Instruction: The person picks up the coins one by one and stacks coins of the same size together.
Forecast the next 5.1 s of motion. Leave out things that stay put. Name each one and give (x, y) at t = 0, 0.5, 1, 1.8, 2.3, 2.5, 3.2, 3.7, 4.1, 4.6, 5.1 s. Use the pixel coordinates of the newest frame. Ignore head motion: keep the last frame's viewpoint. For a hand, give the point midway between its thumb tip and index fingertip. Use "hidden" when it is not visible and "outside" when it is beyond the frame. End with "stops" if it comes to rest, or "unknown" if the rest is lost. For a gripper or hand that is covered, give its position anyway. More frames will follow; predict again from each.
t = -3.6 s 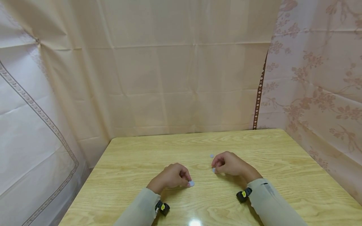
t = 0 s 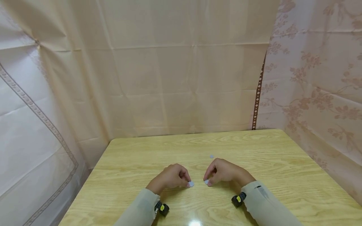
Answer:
left hand: (191, 185) (190, 185) (190, 185) (191, 184) (192, 183) (192, 180) (197, 172) (201, 168) (206, 163) (209, 158) (213, 156)

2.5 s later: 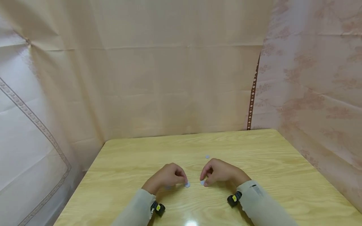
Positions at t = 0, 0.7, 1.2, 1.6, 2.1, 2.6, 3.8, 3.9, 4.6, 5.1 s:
left hand: (188, 181) (192, 173) (197, 168) (202, 164) (205, 159) (208, 157) (205, 159) stops

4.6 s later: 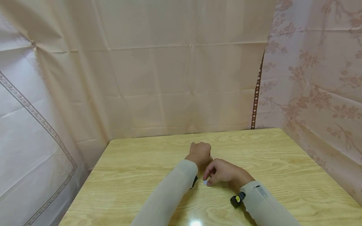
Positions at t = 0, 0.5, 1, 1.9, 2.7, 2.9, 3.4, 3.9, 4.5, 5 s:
small silver coin: hidden hidden hidden (202, 160) (202, 174) (203, 176) (203, 179) stops
left hand: (209, 158) (209, 158) (206, 154) (201, 160) (202, 175) (202, 177) (202, 180) stops

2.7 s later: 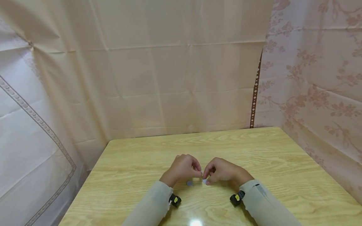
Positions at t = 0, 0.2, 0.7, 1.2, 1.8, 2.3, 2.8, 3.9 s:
small silver coin: (202, 173) (202, 176) (203, 178) (202, 179) (203, 180) stops

